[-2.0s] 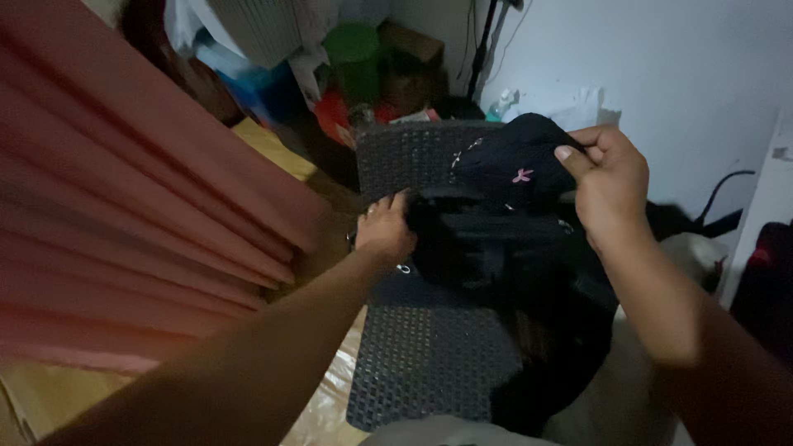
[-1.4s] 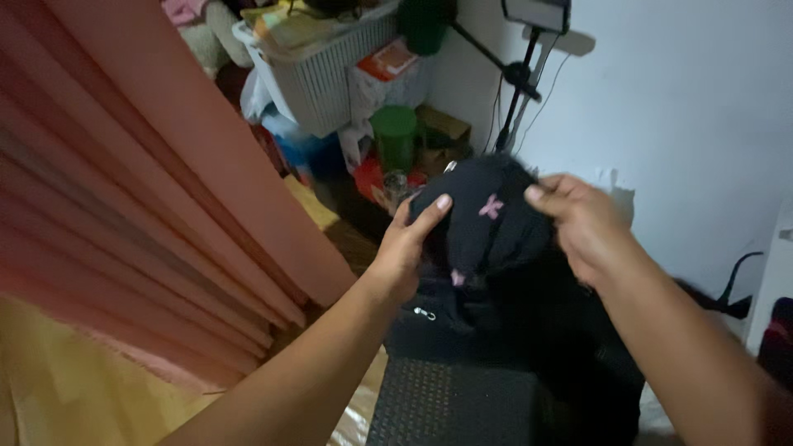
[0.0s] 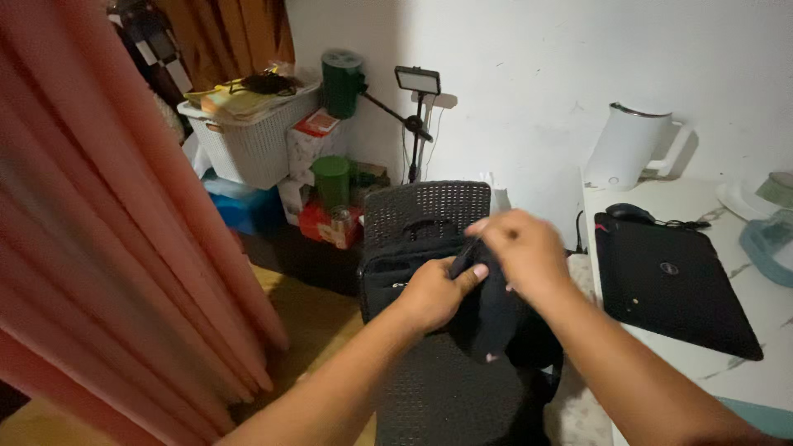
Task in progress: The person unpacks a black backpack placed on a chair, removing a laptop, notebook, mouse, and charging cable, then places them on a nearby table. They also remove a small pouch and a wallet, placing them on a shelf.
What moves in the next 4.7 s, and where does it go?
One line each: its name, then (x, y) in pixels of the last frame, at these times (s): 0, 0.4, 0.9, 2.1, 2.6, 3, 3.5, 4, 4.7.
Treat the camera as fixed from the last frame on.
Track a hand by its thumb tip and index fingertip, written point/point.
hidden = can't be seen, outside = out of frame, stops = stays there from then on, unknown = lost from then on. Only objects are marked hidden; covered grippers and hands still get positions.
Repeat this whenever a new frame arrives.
black pouch with pink bows: (486, 304) (566, 286) (670, 355) outside outside (706, 439) outside outside (677, 425)
white charger with bundled cable: hidden hidden (684, 334) outside outside (741, 435) outside outside (671, 405)
left hand: (484, 272)/(476, 275) (557, 267)/(542, 264) (660, 312)/(646, 316) (669, 397)/(650, 395) (689, 409)/(673, 408) (682, 396)/(654, 396) (739, 366)/(710, 370) outside/(758, 371) (700, 406)/(675, 409)
right hand: (491, 232)/(479, 237) (604, 226)/(583, 225) (728, 313)/(701, 310) outside/(695, 440) outside/(686, 444) outside/(726, 432) outside (790, 405)/(776, 376) (712, 402)/(702, 409)

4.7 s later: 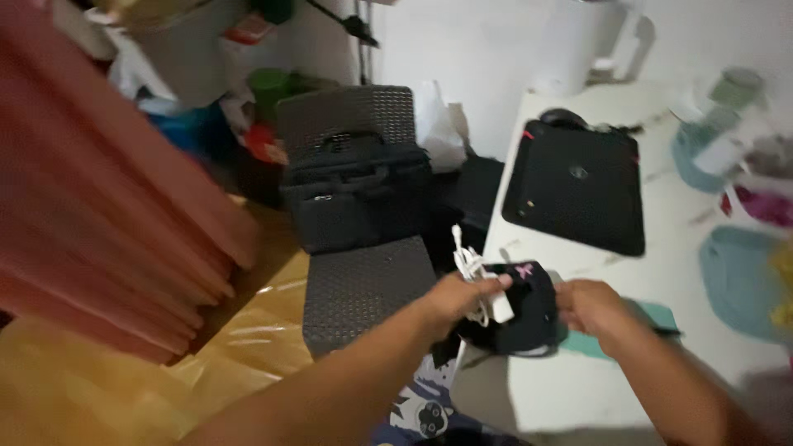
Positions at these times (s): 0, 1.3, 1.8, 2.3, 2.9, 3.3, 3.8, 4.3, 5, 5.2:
black pouch with pink bows: (518, 307) (499, 281) (513, 264) (529, 284) (524, 327) (524, 327) hidden hidden hidden hidden
white charger with bundled cable: (483, 282) (443, 255) (442, 243) (461, 265) (487, 300) (439, 241) (284, 163) (166, 148) (155, 55) (153, 25)
white charger with coiled cable: hidden hidden hidden hidden (657, 243) (541, 208) (345, 152) (214, 142) (172, 45) (172, 19)
left hand: (508, 282)/(502, 290) (454, 236)/(464, 256) (439, 217)/(469, 236) (467, 237)/(483, 262) (510, 291)/(504, 314) (459, 233)/(453, 241) (240, 106)/(289, 142) (95, 101)/(152, 118) (117, 11)/(149, 26) outside
right hand: (559, 289)/(552, 296) (519, 283)/(519, 285) (536, 254)/(532, 238) (528, 271)/(521, 281) (661, 255)/(669, 234) (542, 216)/(543, 192) (319, 154)/(331, 126) (173, 134)/(189, 115) (131, 29)/(153, 22) outside

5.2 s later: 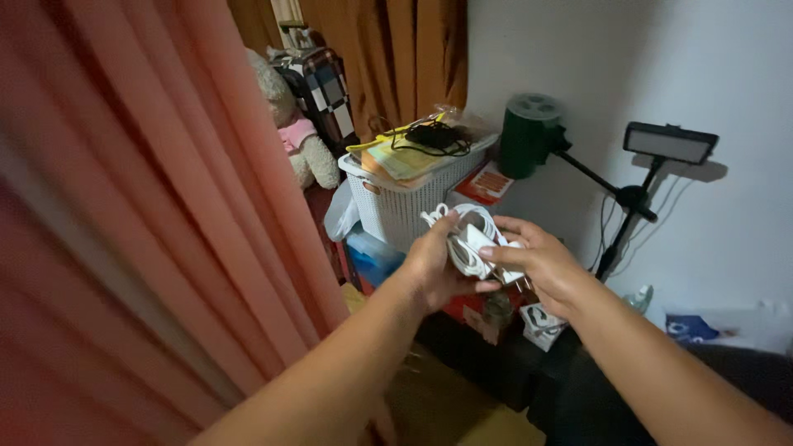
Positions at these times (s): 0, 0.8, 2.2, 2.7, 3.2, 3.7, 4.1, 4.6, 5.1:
white charger with bundled cable: (461, 250) (403, 143) (386, 149) (380, 152) (380, 152) (380, 152) (380, 152) hidden hidden
white charger with coiled cable: (491, 248) (416, 125) (411, 143) (411, 143) (411, 143) (411, 143) hidden hidden hidden
left hand: (451, 216)/(479, 227) (395, 119)/(400, 127) (387, 143)/(372, 139) (412, 157)/(391, 137) (468, 227)/(451, 186) (520, 299)/(518, 238) outside/(543, 376) outside unknown
right hand: (485, 249)/(490, 222) (418, 116)/(423, 111) (419, 133)/(420, 122) (449, 148)/(449, 135) (493, 213)/(502, 187) (546, 281)/(566, 247) outside/(605, 429) outside unknown

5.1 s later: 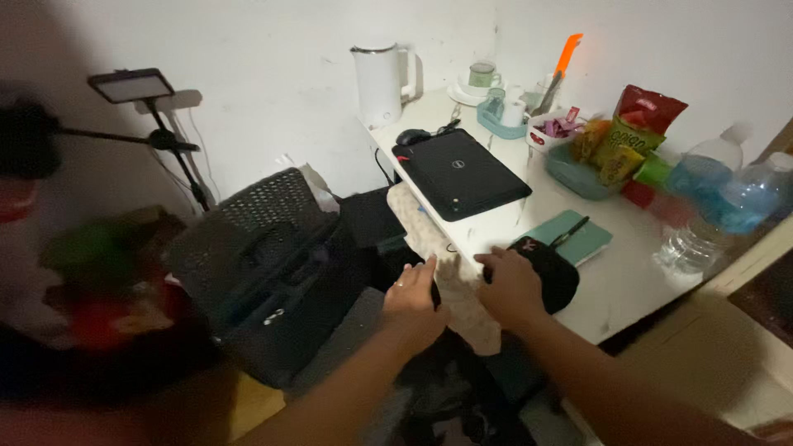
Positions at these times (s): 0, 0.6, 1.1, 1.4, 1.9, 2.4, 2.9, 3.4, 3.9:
black pouch with pink bows: (545, 273) (519, 291) (490, 274) (459, 260) (392, 290) (327, 286) (297, 311) (278, 292) (250, 275)
black laptop bag: (285, 304) (285, 304) (285, 304) (285, 304) (285, 304) (285, 304) (295, 276) (304, 285) (298, 276)
left hand: (445, 310)/(429, 258) (513, 277)/(493, 244) (493, 254)/(462, 234) (468, 250)/(453, 235) (403, 259)/(385, 258) (295, 259)/(285, 258) (280, 291)/(254, 287) (250, 270)/(237, 271) (216, 252)/(201, 255)
right hand: (479, 285)/(479, 258) (550, 255)/(544, 240) (514, 243)/(507, 232) (469, 228)/(468, 226) (391, 241)/(393, 239) (347, 244)/(354, 248) (305, 256)/(302, 263) (295, 235)/(294, 232) (316, 234)/(309, 230)

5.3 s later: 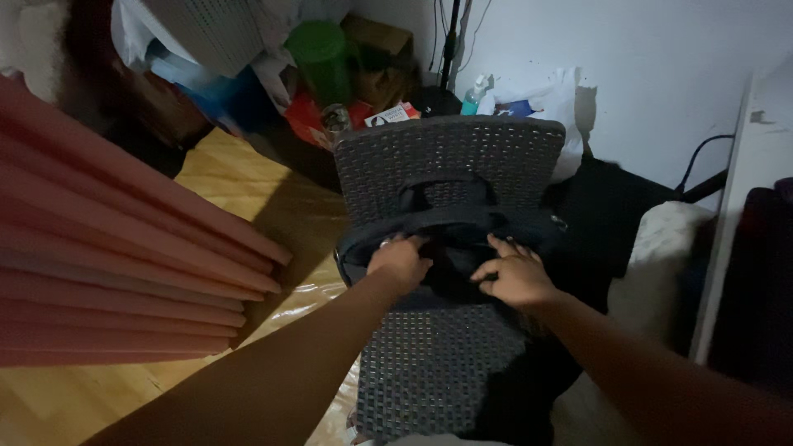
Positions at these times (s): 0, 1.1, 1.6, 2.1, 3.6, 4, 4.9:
black laptop bag: (452, 258) (336, 263) stops
dark woven plastic chair: (446, 328) (443, 319) (447, 315) (403, 302) (404, 299) (397, 316) (391, 335)
left hand: (427, 263)/(424, 239) (370, 179)/(390, 123) unknown
right hand: (481, 291)/(477, 282) (497, 405)/(507, 410) (464, 431)/(466, 434) (471, 413)/(474, 413) (457, 286)/(490, 271) (404, 321)/(451, 282) (387, 405)/(439, 344)

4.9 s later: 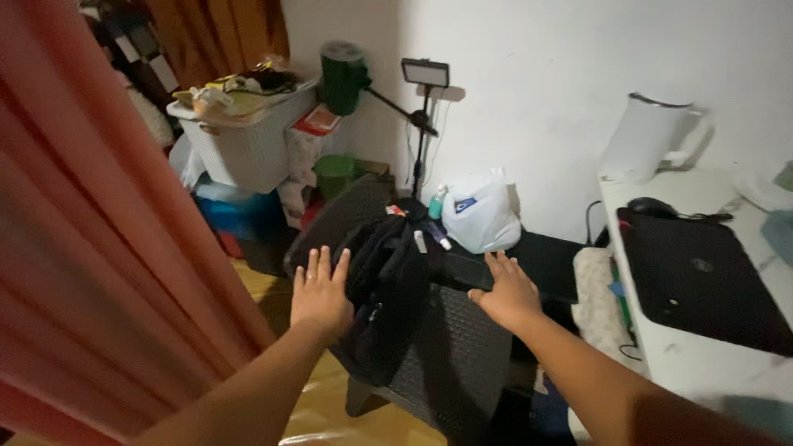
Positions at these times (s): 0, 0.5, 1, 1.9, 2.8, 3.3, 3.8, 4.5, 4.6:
left hand: (339, 297)/(344, 249) (426, 349)/(436, 289) (454, 417)/(466, 340) outside outside outside outside outside outside
right hand: (471, 295)/(491, 252) (558, 359)/(582, 304) (604, 431)/(632, 361) outside/(309, 425) outside outside outside outside outside

